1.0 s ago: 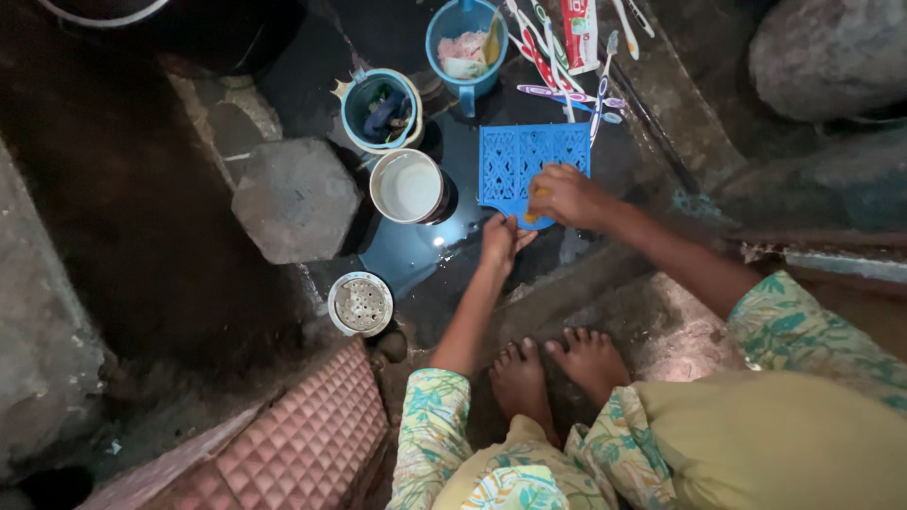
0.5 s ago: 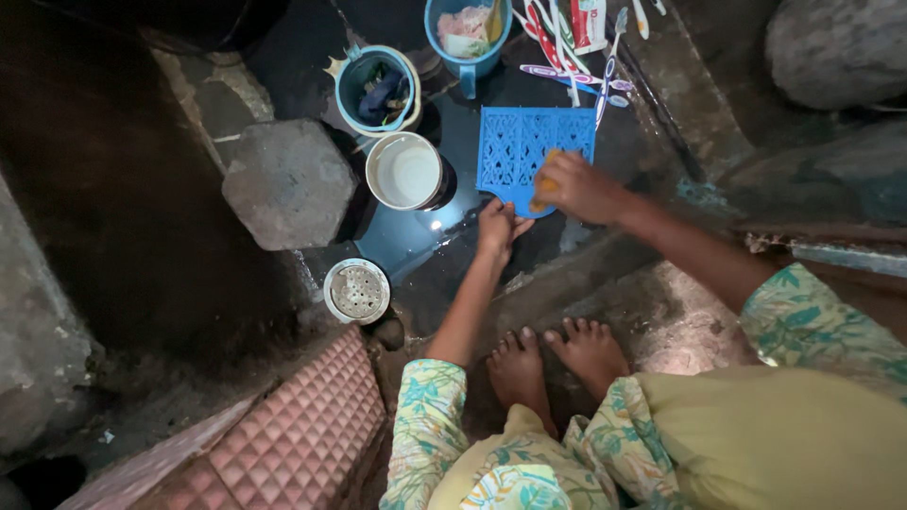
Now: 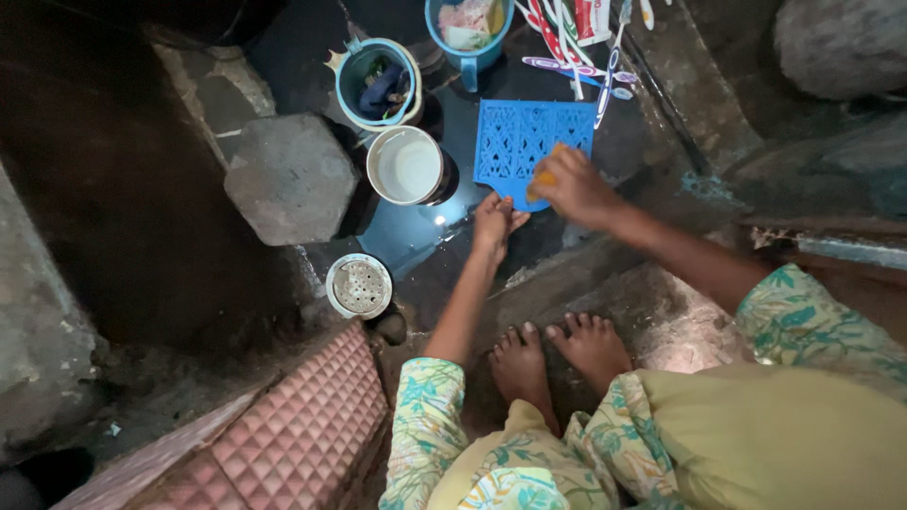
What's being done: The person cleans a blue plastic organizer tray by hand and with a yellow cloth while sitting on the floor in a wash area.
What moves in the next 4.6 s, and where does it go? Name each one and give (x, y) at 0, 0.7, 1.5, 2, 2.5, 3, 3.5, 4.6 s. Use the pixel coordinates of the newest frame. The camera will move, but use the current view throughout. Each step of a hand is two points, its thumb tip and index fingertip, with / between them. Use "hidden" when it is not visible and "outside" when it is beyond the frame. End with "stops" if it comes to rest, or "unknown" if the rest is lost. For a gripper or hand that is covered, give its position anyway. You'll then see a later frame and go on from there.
blue plastic organizer tray: (531, 147) (534, 150) (534, 172) (529, 139) (533, 152) (536, 166) (516, 172) (537, 147)
yellow-orange cloth: (544, 176) (497, 184) (609, 189) (650, 140) (635, 144) (602, 204) (600, 195) (524, 160)
left hand: (508, 199)/(516, 195) (505, 201)/(512, 194) (497, 183)/(487, 171) (541, 178)/(549, 162) (529, 186)/(473, 164) (502, 191)/(500, 184) (543, 204)/(477, 172) (519, 215)/(475, 159)
right hand: (542, 206)/(533, 200) (500, 197)/(493, 185) (593, 163)/(593, 166) (668, 104)/(645, 109) (653, 110)/(626, 115) (593, 175)/(588, 176) (604, 165)/(588, 171) (519, 197)/(520, 153)

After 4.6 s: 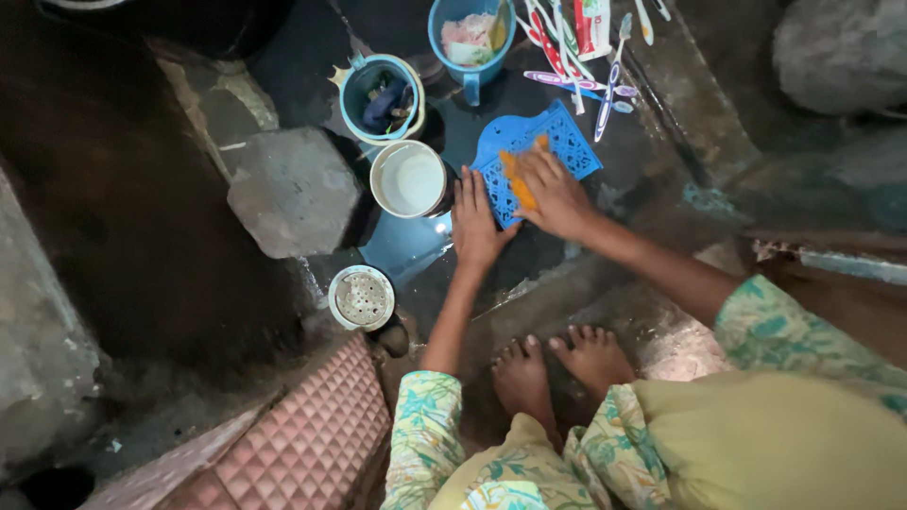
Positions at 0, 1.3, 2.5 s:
right hand: (517, 209)/(518, 167) (502, 184)/(493, 165) (505, 193)/(494, 183)

